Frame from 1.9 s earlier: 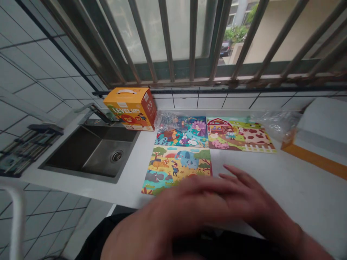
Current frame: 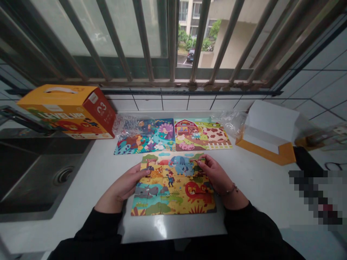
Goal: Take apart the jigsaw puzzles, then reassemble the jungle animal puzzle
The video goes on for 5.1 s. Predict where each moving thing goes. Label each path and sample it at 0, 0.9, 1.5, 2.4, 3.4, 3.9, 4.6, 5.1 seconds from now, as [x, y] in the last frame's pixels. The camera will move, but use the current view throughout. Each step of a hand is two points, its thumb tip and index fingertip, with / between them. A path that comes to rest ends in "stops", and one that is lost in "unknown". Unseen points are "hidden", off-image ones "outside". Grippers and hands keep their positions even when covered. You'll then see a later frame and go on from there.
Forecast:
jungle animal jigsaw puzzle: [173, 183] [174, 188] [176, 185] [174, 186] [174, 188] [170, 197] [172, 203] [173, 205]
stack of loose jigsaw pieces: hidden hidden hidden hidden hidden hidden [184, 173] [196, 164]
left hand: [154, 172]/[157, 163] [163, 174]/[163, 169] [165, 175]/[166, 172] [170, 172]/[170, 164] [162, 163]/[158, 157] [167, 171]/[162, 163] [168, 174]/[161, 161] [166, 169]/[162, 159]
right hand: [197, 161]/[200, 162] [194, 165]/[198, 163] [190, 173]/[188, 166] [183, 168]/[186, 165] [191, 163]/[193, 156] [175, 191]/[176, 167] [181, 177]/[180, 168] [195, 159]/[199, 156]

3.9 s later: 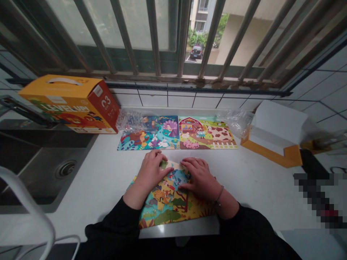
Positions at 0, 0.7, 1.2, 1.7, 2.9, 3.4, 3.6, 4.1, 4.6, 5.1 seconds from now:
jungle animal jigsaw puzzle: [175, 195] [176, 200] [178, 203] [178, 203] [178, 203] [179, 204] [180, 202] [180, 198] [186, 186] [187, 187]
stack of loose jigsaw pieces: hidden [188, 171] [201, 162] [196, 157] [181, 162] [189, 171] [189, 173] [189, 172] [188, 163] [185, 162]
right hand: [179, 189]/[180, 165] [185, 175]/[184, 166] [200, 158]/[204, 155] [203, 153]/[207, 149] [179, 169]/[181, 161] [190, 167]/[192, 170] [187, 173]/[191, 169] [187, 171]/[192, 167] [188, 162]/[193, 151] [185, 168]/[186, 154]

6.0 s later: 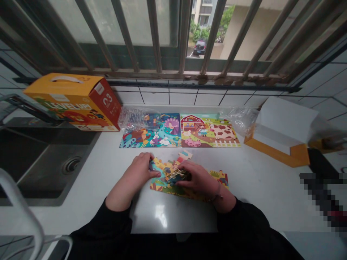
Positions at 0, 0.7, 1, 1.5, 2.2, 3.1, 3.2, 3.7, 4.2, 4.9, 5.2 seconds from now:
stack of loose jigsaw pieces: [181, 172] [186, 162] [183, 162] [192, 157] [204, 152] [197, 158] [196, 159] [187, 162] [193, 159] [186, 164] [200, 155]
left hand: [157, 173]/[154, 161] [167, 153]/[162, 150] [175, 159]/[179, 159] [172, 176]/[169, 161] [180, 171]/[175, 158] [180, 165]/[180, 158] [179, 164]/[180, 157] [176, 166]/[184, 155] [177, 164]/[175, 153] [175, 165]/[179, 160] [190, 183]/[187, 166]
right hand: [178, 185]/[177, 173] [181, 169]/[190, 154] [179, 171]/[182, 155] [186, 160]/[191, 153] [196, 152]/[204, 147] [191, 160]/[195, 151] [191, 161]/[195, 151] [183, 166]/[187, 152] [186, 163]/[191, 155] [183, 170]/[185, 161] [192, 158]/[201, 148]

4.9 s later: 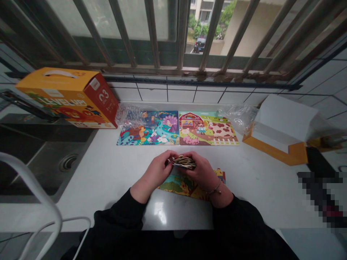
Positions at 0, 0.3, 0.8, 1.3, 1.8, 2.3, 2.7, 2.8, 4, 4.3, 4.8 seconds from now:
jungle animal jigsaw puzzle: [187, 185] [187, 185] [187, 185] [187, 185] [187, 185] [187, 185] [187, 185] [187, 185] [185, 192] [188, 187] [178, 177]
stack of loose jigsaw pieces: [183, 162] [198, 153] [191, 155] [193, 157] [185, 161] [189, 156] [189, 157] [189, 157] [194, 153] [214, 152] [206, 173]
left hand: [172, 162]/[177, 158] [187, 181]/[185, 164] [189, 194]/[186, 178] [178, 166]/[176, 165] [170, 165]/[174, 163] [166, 163]/[165, 157] [156, 189]/[155, 179] [156, 189]/[156, 179] [167, 180]/[162, 173] [162, 174]/[157, 168] [156, 165]/[148, 157]
right hand: [181, 168]/[182, 159] [189, 156]/[198, 146] [187, 159]/[191, 150] [188, 162]/[194, 150] [182, 168]/[187, 151] [186, 161]/[189, 154] [185, 162]/[189, 153] [185, 162]/[189, 153] [187, 157]/[194, 148] [205, 152]/[212, 146] [203, 180]/[202, 170]

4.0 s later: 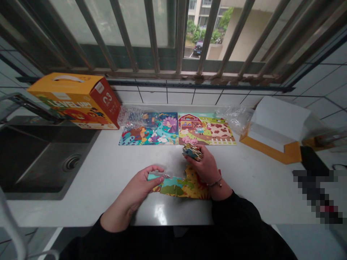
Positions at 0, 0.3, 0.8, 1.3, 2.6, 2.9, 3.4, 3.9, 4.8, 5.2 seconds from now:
jungle animal jigsaw puzzle: [183, 186] [186, 182] [177, 173] [184, 174] [181, 174] [182, 176] [179, 173] [179, 174] [179, 174] [184, 175]
stack of loose jigsaw pieces: [192, 152] [211, 151] [204, 170] [209, 170] [202, 175] [193, 173] [195, 173] [194, 173] [195, 173] [203, 173]
left hand: [166, 177]/[162, 171] [162, 172]/[157, 166] [156, 162]/[149, 156] [167, 165]/[163, 159] [177, 165]/[172, 163] [183, 161]/[182, 166] [171, 155]/[175, 162] [179, 166]/[177, 164] [177, 171]/[177, 158] [179, 182]/[174, 163]
right hand: [186, 156]/[193, 148] [203, 151]/[210, 146] [201, 177]/[200, 168] [207, 171]/[203, 165] [201, 181]/[197, 168] [189, 182]/[193, 165] [190, 184]/[194, 166] [187, 183]/[193, 167] [189, 183]/[193, 166] [197, 181]/[203, 166]

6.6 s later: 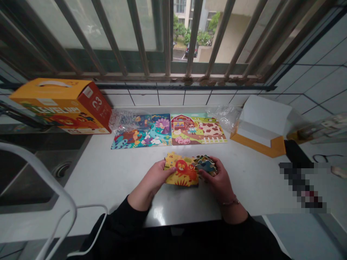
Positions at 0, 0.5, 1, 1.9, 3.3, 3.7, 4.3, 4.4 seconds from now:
jungle animal jigsaw puzzle: [181, 170] [174, 166] [173, 166] [174, 169] [177, 170] [178, 170] stops
left hand: [180, 169]/[178, 165] [171, 162]/[169, 161] [170, 161]/[168, 161] [172, 161]/[172, 163] [174, 161]/[168, 162] [173, 159]/[169, 163] [178, 165]/[178, 162] [177, 169]/[174, 160]

